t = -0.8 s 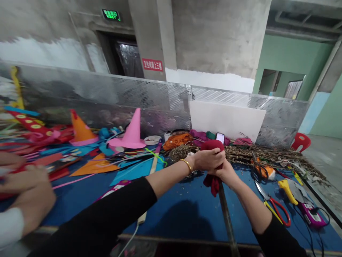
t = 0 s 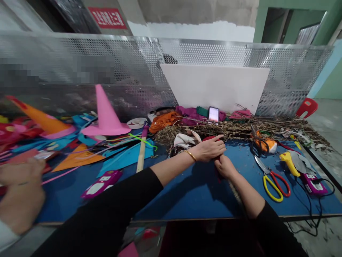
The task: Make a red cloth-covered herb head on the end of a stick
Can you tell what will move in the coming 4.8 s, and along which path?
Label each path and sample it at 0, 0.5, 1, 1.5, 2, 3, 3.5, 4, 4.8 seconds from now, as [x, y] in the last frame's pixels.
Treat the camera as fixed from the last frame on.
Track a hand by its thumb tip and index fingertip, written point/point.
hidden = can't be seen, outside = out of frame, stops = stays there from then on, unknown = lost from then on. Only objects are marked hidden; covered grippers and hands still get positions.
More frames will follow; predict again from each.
stick with red cloth head: [213, 143] [215, 148] [214, 147] [197, 132] hidden [232, 164] [232, 163] [235, 162] [230, 165]
left hand: [218, 152]/[223, 152] [215, 155]/[211, 157] [226, 151]/[225, 155] [208, 136]/[206, 142] unknown
right hand: [215, 158]/[214, 157] [218, 158]/[217, 158] [219, 162]/[220, 158] [210, 188]/[210, 186] [243, 154]/[239, 153] [229, 154]/[227, 153] [230, 170]/[225, 158] [227, 165]/[229, 143] [225, 153]/[228, 157]

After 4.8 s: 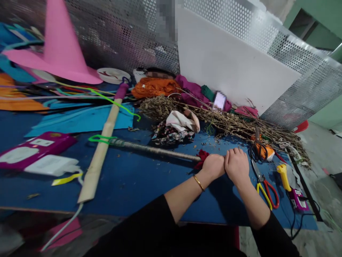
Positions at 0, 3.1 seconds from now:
stick with red cloth head: [227, 166] [214, 182]
right hand: [228, 152]/[228, 156] [195, 217]/[216, 153]

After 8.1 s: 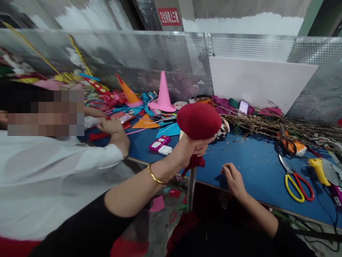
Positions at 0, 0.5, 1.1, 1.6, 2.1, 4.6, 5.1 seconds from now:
stick with red cloth head: [199, 121] [238, 144] [261, 159] [254, 161] [251, 159] [264, 134] [276, 139]
right hand: [225, 167]/[222, 170] [264, 159]/[264, 153] [287, 157]/[280, 158] [252, 146]/[250, 150] [248, 151]/[248, 151] [301, 157]/[291, 130] [269, 152]/[299, 120]

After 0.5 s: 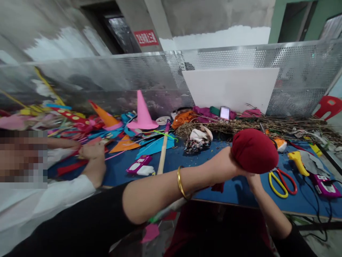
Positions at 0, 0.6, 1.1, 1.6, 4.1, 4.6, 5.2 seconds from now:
stick with red cloth head: [213, 152] [245, 161] [238, 165] [234, 163] [233, 138] [239, 142] [248, 139]
right hand: [244, 162]/[245, 155] [266, 155]/[261, 157] [233, 150]/[233, 155] [229, 156]/[231, 155] [261, 156]/[256, 130] [229, 156]/[248, 121] [238, 153]/[233, 142]

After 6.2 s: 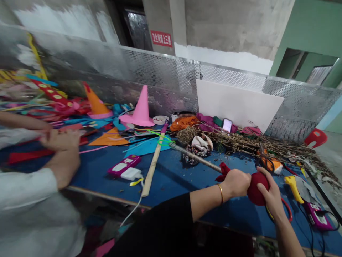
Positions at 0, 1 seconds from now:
stick with red cloth head: [258, 188] [243, 185]
left hand: [247, 186]/[246, 182] [233, 187]/[232, 185]
right hand: [258, 183]/[259, 169] [223, 138]/[222, 138]

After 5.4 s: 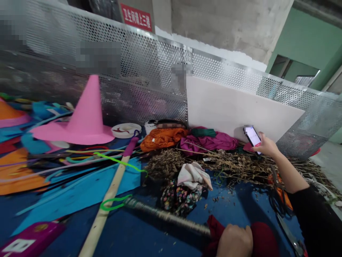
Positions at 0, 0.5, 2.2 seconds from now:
smartphone with lit screen: [253, 136] [245, 147] [248, 149]
right hand: [252, 148]/[259, 133] [251, 157]/[250, 145] [220, 171]/[223, 166]

